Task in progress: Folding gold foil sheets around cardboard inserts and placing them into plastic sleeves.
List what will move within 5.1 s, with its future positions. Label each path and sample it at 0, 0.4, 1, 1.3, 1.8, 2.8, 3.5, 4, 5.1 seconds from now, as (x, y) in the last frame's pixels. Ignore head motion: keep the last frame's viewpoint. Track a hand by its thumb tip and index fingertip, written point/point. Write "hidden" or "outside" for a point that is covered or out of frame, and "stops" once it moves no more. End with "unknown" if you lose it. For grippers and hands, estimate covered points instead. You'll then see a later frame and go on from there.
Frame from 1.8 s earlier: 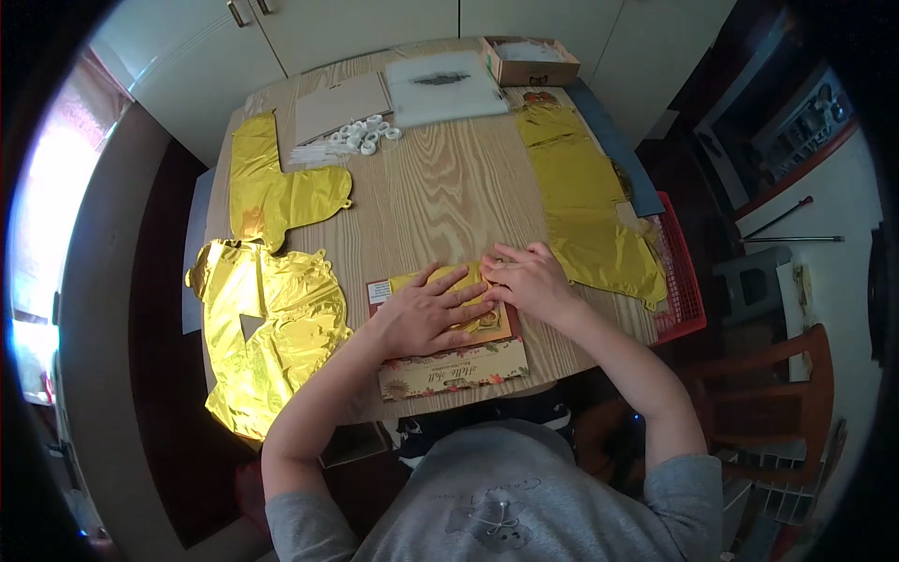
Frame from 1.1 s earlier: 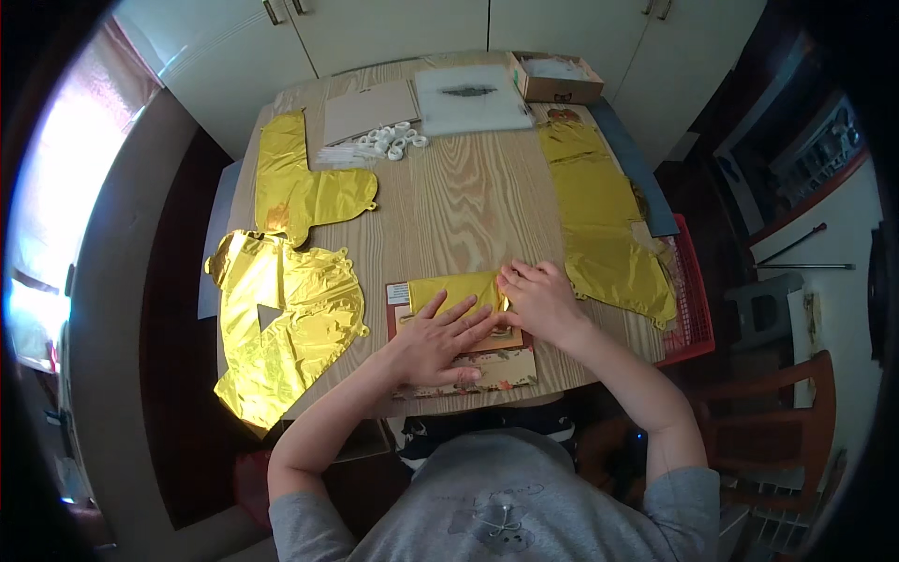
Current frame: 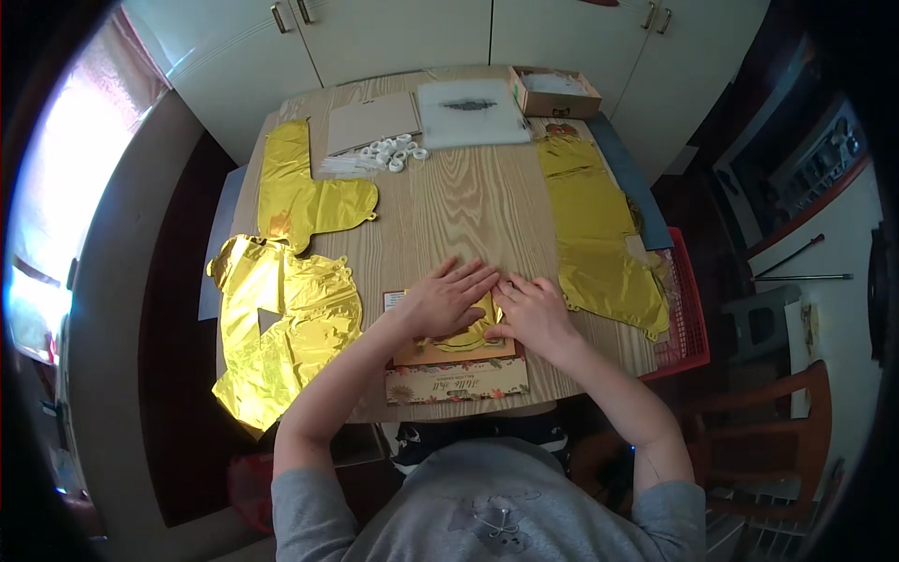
folded gold foil balloon: (461, 320) (472, 320) (474, 318) (475, 317) (463, 337) (453, 389) (454, 348) (470, 347) (471, 345)
printed cardboard insert: (454, 353) (451, 354) (454, 355) (458, 353) (520, 423) (569, 306) (497, 336) stops
left hand: (481, 313)/(493, 273) (485, 332)/(508, 293) (487, 333)/(507, 292) (486, 331)/(506, 290) (487, 332)/(506, 291) (453, 421)/(462, 400) (431, 349)/(440, 343) (451, 346)/(459, 339) (433, 341)/(434, 330)
right hand: (490, 334)/(501, 289) (479, 416)/(472, 385) (473, 410)/(453, 388) (462, 407)/(442, 384) (547, 459)/(537, 442) (613, 318)/(606, 305) (526, 342)/(520, 315) (492, 354)/(493, 306) (489, 359)/(489, 311)

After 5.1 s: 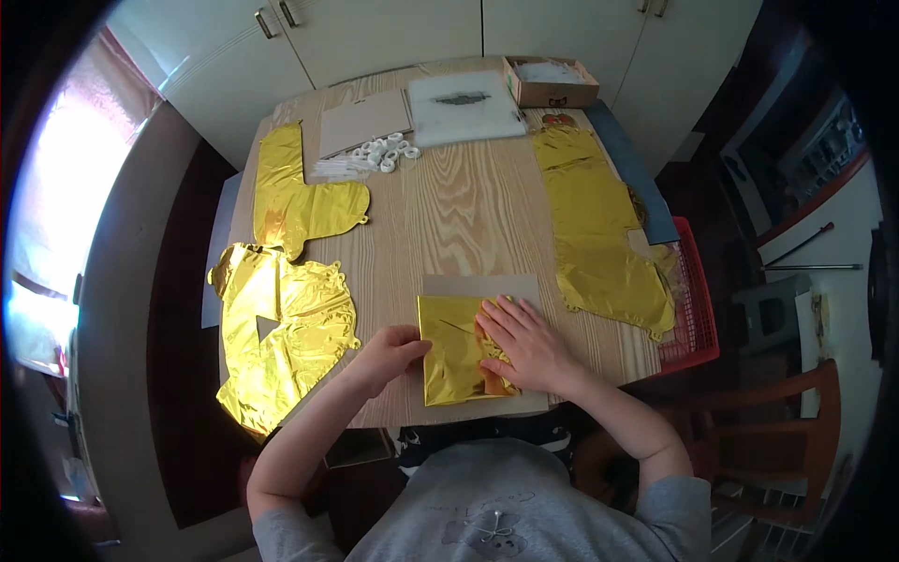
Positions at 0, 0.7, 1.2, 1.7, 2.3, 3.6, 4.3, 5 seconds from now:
folded gold foil balloon: (465, 348) (403, 378) (402, 365) (406, 358) (410, 362) (401, 397) (400, 395) (399, 388)
printed cardboard insert: (485, 343) (424, 363) (416, 348) (419, 341) (422, 345) (405, 382) (407, 379) (399, 374)
clear plastic sleeve with warning text: hidden hidden (459, 111) (460, 112) (453, 104) (459, 279) (458, 278) (430, 289)
left hand: (427, 345)/(429, 333) (372, 401)/(373, 385) (370, 394)/(368, 375) (374, 388)/(371, 365) (381, 396)/(378, 373) (385, 429)/(378, 413) (383, 425)/(377, 411) (381, 419)/(377, 403)
right hand: (483, 363)/(483, 314) (472, 196)/(465, 168) (471, 135)/(476, 132) (478, 138)/(483, 135) (474, 101)/(471, 100) (429, 318)/(437, 314) (415, 314)/(407, 304) (405, 329)/(406, 326)

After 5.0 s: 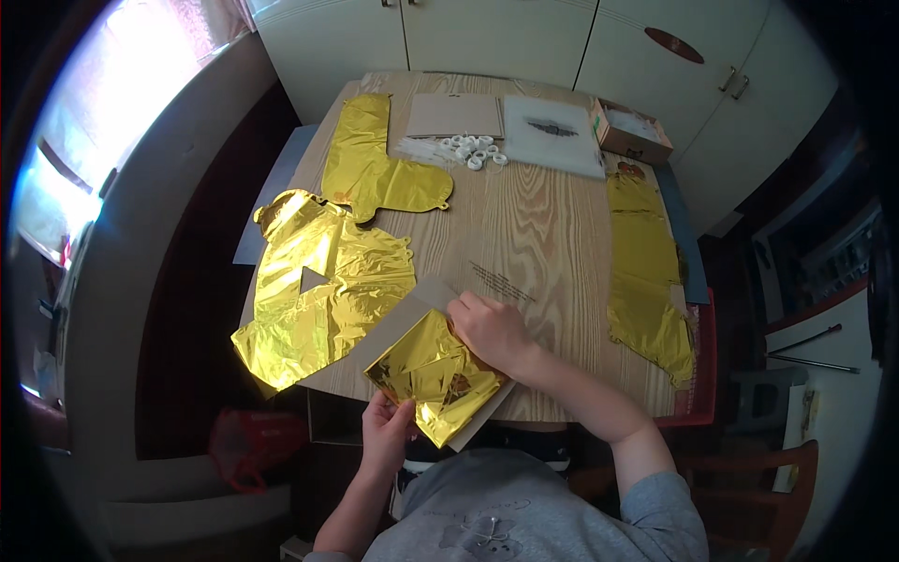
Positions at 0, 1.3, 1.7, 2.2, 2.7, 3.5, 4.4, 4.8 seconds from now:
folded gold foil balloon: (434, 377) (455, 345) (436, 389) (446, 372) (461, 365) (473, 351) (480, 337) (476, 333)
printed cardboard insert: (438, 362) (461, 338) (443, 375) (450, 367) (462, 361) (475, 347) (477, 337) (473, 333)
clear plastic sleeve with warning text: (496, 288) (483, 312) (446, 356) (446, 361) (459, 358) (471, 346) (473, 339) (469, 337)
left hand: (409, 402)/(407, 386) (437, 379)/(433, 361) (423, 431)/(429, 427) (438, 423)/(445, 422) (452, 412)/(459, 410) (442, 416)/(454, 422) (447, 405)/(463, 422) (447, 404)/(464, 422)
right hand: (460, 319)/(463, 317) (464, 367)/(464, 361) (445, 409)/(445, 403) (444, 421)/(442, 413) (457, 421)/(453, 413) (460, 409)/(454, 386) (460, 403)/(453, 376) (454, 399)/(448, 368)

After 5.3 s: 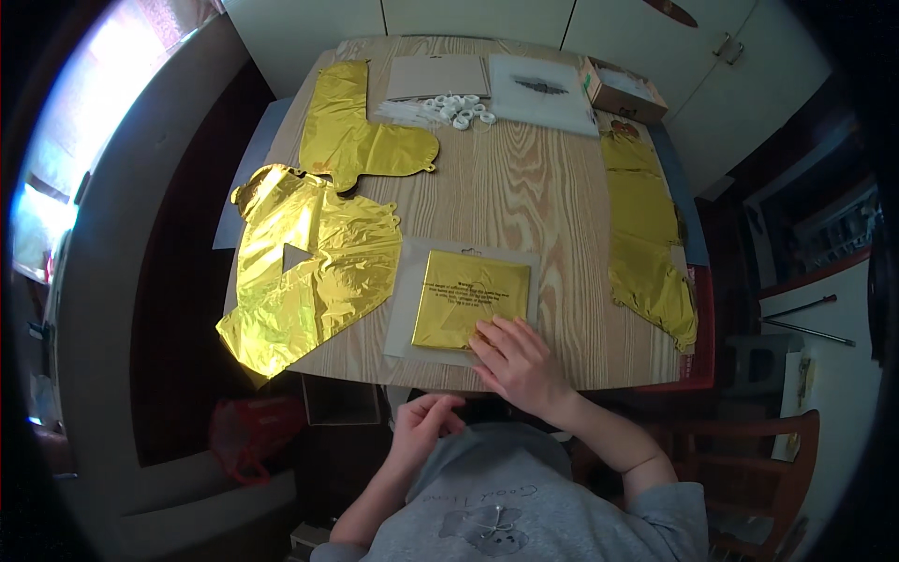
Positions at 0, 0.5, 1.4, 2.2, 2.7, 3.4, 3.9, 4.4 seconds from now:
left hand: (445, 395)/(459, 398) (449, 374)/(461, 349) (466, 314)/(451, 259) (425, 353)/(408, 312) (444, 375)/(455, 348) (435, 388)/(445, 359) (451, 377)/(463, 346) (458, 373)/(465, 344)
right hand: (482, 368)/(477, 338) (493, 352)/(488, 336) (469, 327)/(476, 274) (475, 365)/(480, 318) (479, 357)/(477, 324) (491, 361)/(474, 330) (492, 356)/(494, 345) (491, 351)/(490, 340)

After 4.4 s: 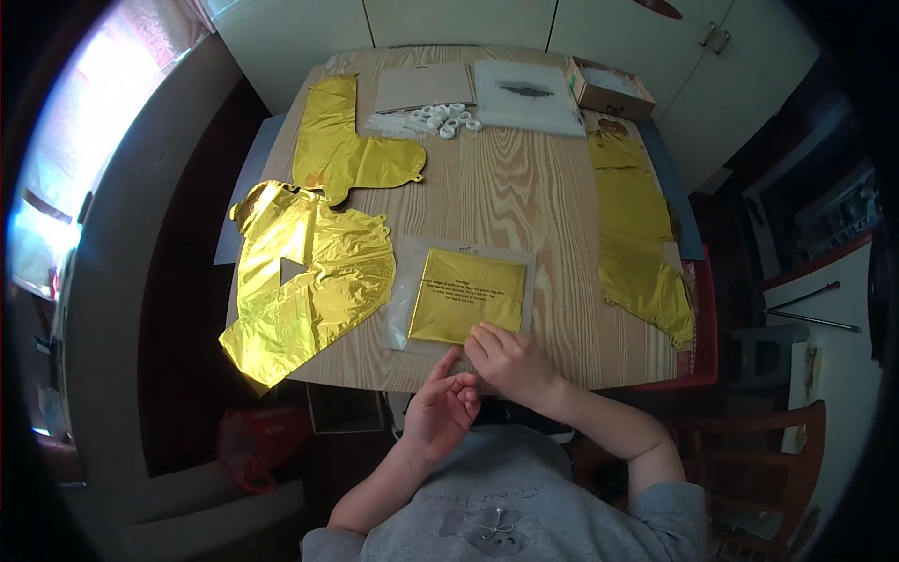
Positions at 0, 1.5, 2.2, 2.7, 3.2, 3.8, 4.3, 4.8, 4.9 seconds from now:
folded gold foil balloon: (468, 298) (524, 223) (499, 236) (511, 252) (517, 262) (510, 276) (511, 280) (513, 281) (516, 286)
printed cardboard insert: (464, 298) (513, 243) (500, 254) (508, 264) (513, 268) (507, 275) (508, 278) (509, 279) (511, 285)
clear plastic sleeve with warning text: (459, 303) (504, 237) (492, 246) (503, 259) (508, 270) (500, 282) (502, 284) (504, 285) (506, 291)
thin translucent straw: hidden hidden hidden hidden hidden hidden hidden (388, 114) (396, 143)
left hand: (449, 377)/(457, 348) (435, 133)/(435, 130) (489, 276)/(487, 272) (531, 350)/(509, 296) (525, 360)/(507, 307) (398, 149)/(399, 150) (370, 135)/(369, 128) (375, 131)/(371, 128) (387, 164)/(382, 161)
right hand: (483, 355)/(481, 344) (571, 238)/(569, 234) (533, 270)/(534, 263) (528, 289)/(531, 279) (525, 314)/(528, 306) (473, 359)/(467, 311) (474, 369)/(465, 320) (478, 370)/(467, 323) (482, 375)/(471, 332)

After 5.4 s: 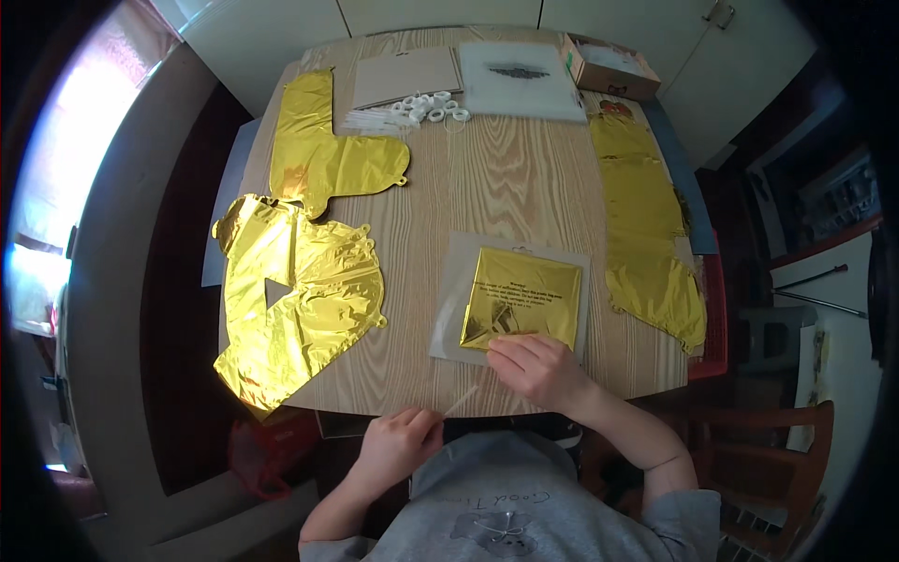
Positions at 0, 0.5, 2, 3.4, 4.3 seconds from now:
folded gold foil balloon: (521, 301) (512, 317) (510, 317) stops
printed cardboard insert: (515, 299) (508, 316) (506, 315) stops
clear plastic sleeve with warning text: (510, 306) (501, 321) (498, 323) stops
thin translucent straw: (461, 400) (438, 370) (425, 348) stops
left hand: (435, 427)/(432, 425) (440, 388)/(436, 384) (431, 385)/(427, 380) stops
right hand: (503, 367)/(497, 354) (488, 380)/(487, 373) (484, 377)/(471, 326) (472, 383)/(458, 321) (472, 383)/(460, 320)

